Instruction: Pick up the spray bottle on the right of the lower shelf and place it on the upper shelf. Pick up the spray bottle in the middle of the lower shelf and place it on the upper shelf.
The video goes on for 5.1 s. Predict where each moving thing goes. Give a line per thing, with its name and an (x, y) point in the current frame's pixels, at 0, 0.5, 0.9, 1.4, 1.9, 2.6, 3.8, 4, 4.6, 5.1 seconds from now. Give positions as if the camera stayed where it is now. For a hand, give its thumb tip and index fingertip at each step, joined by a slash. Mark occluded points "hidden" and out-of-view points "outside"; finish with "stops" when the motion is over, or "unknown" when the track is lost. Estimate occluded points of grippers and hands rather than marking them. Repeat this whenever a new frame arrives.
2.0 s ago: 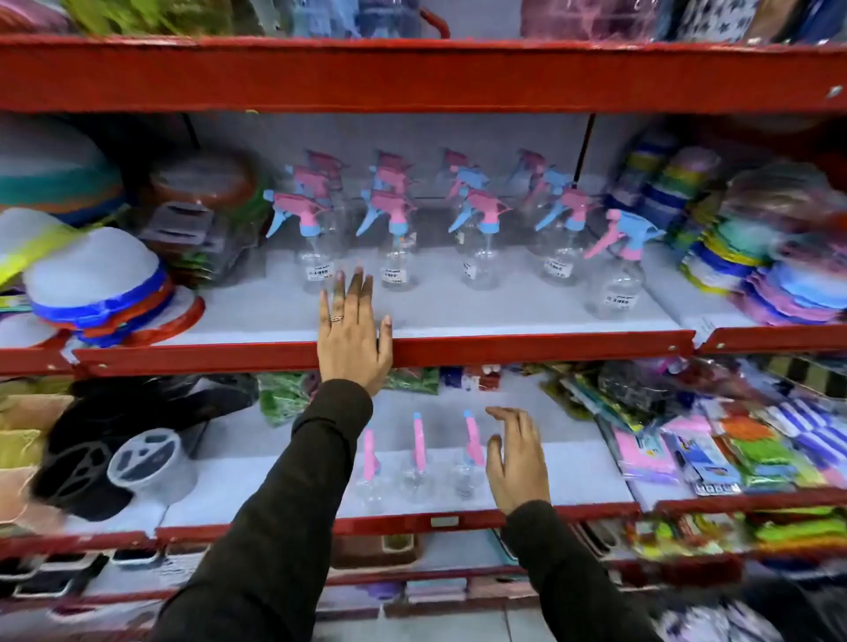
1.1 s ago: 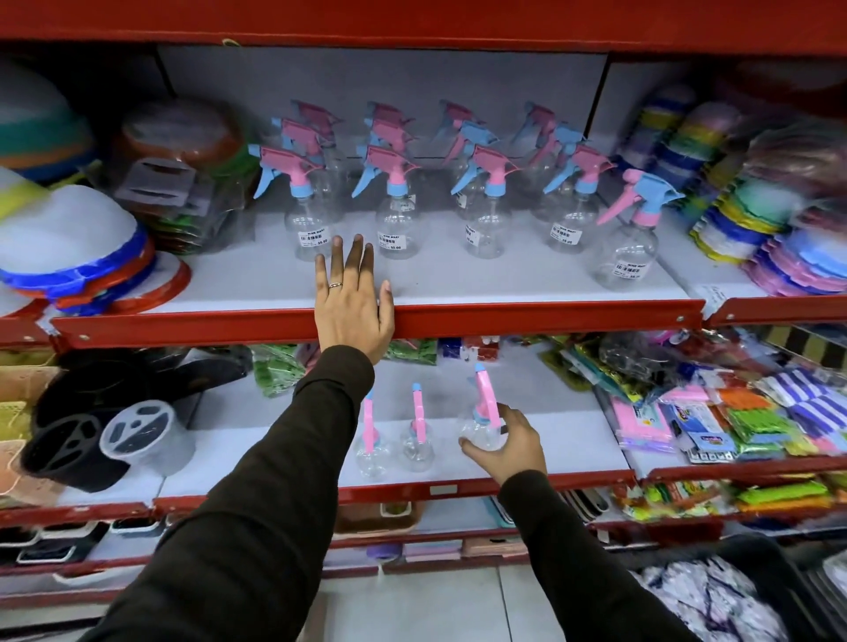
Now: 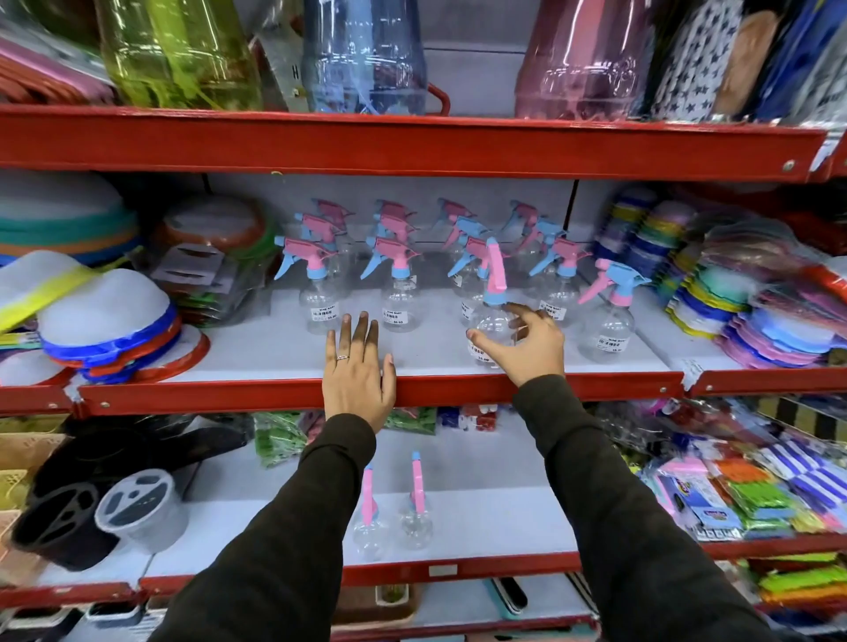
clear spray bottle with pink head: (417, 510) (417, 510) (417, 510) (417, 510) (417, 510) (417, 510) (402, 374) (401, 325) (397, 316) (399, 316)
left hand: (385, 356)/(368, 327) (385, 357)/(369, 327) (384, 358)/(367, 327) (385, 358)/(369, 327) (387, 358)/(370, 330) (286, 360)/(276, 334) stops
right hand: (473, 331)/(501, 309) (468, 336)/(515, 315) (479, 340)/(506, 312) (477, 339)/(506, 310) (489, 343)/(513, 314) (414, 548)/(439, 508) (374, 408)/(406, 375) (374, 353)/(408, 323) (370, 333)/(418, 310) (381, 332)/(416, 308)

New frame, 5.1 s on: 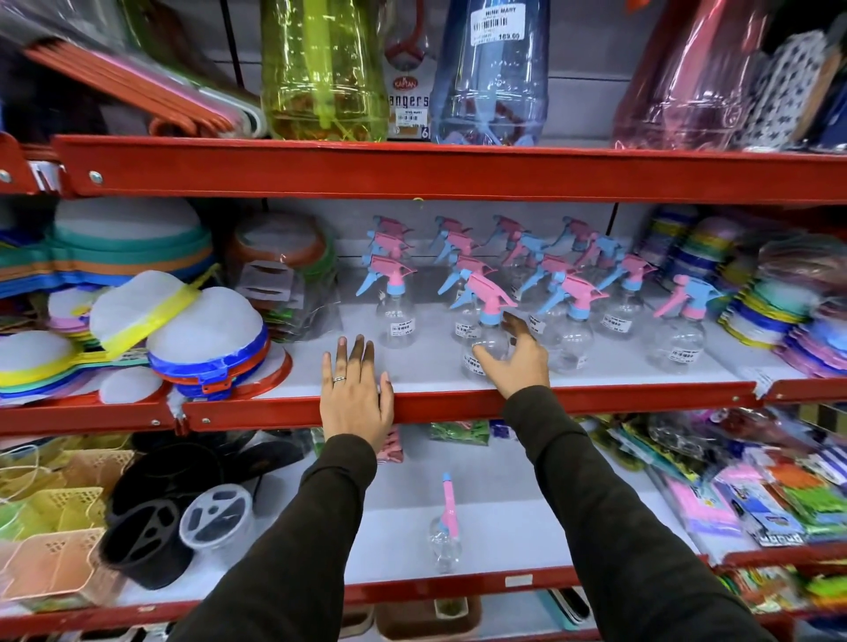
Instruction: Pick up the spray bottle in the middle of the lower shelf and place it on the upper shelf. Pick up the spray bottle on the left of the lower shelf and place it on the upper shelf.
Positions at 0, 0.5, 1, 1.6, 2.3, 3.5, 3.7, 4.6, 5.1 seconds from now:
clear spray bottle with pink head: (446, 531) (446, 531) (446, 531) (446, 531) (435, 478) (398, 334) stops
left hand: (382, 376)/(364, 351) (382, 376)/(363, 352) (383, 377)/(363, 352) (343, 373)/(323, 346) (343, 374)/(322, 350) (342, 376)/(323, 351) (342, 376)/(323, 352) (351, 364)/(335, 342) (374, 365)/(373, 350)
right hand: (474, 346)/(501, 323) (472, 351)/(497, 323) (487, 360)/(505, 340) (438, 554)/(458, 517) (406, 516)/(438, 474) (371, 360)/(417, 328) (372, 358)/(414, 337) (384, 358)/(416, 326) (398, 371)/(418, 346)

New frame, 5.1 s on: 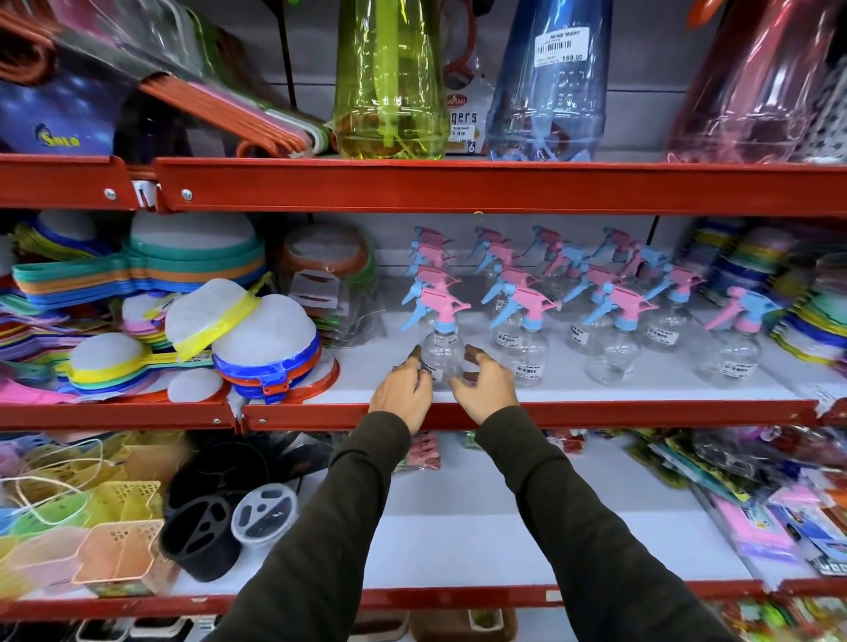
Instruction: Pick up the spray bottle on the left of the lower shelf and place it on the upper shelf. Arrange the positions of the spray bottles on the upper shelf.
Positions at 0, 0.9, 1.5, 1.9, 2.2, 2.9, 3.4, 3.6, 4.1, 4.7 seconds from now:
clear spray bottle with pink head: (619, 336) (619, 336) (619, 336) (619, 336) (619, 336) (619, 336) (626, 341) (627, 341) (631, 342) (642, 341)
left hand: (423, 371)/(421, 357) (426, 370)/(411, 345) (528, 358)/(501, 338) (531, 358)/(509, 346) (526, 359)/(499, 344) (621, 352)/(599, 338) (627, 357)/(609, 355) (625, 360)/(606, 355) (630, 360)/(596, 345) (736, 367)/(713, 344)
right hand: (446, 377)/(464, 354) (479, 379)/(492, 352) (543, 363)/(553, 342) (546, 364)/(552, 343) (548, 366)/(555, 345) (651, 359)/(652, 339) (656, 360)/(646, 342) (655, 361)/(645, 342) (662, 368)/(652, 347) (789, 368)/(781, 346)

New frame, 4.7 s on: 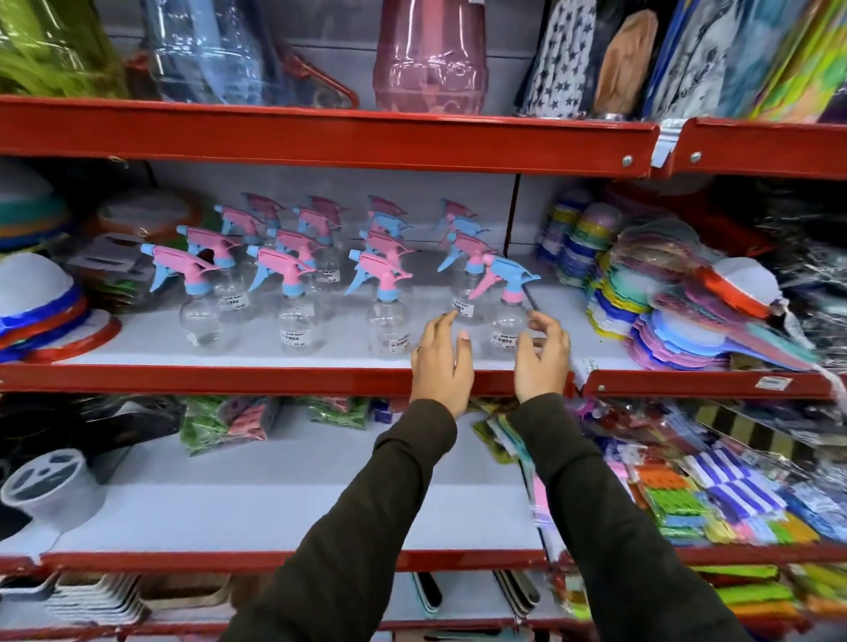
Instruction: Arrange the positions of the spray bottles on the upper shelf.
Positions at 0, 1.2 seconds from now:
clear spray bottle with blue head: (510, 310) (480, 310)
right hand: (526, 338)/(529, 316) (497, 337)/(506, 316)

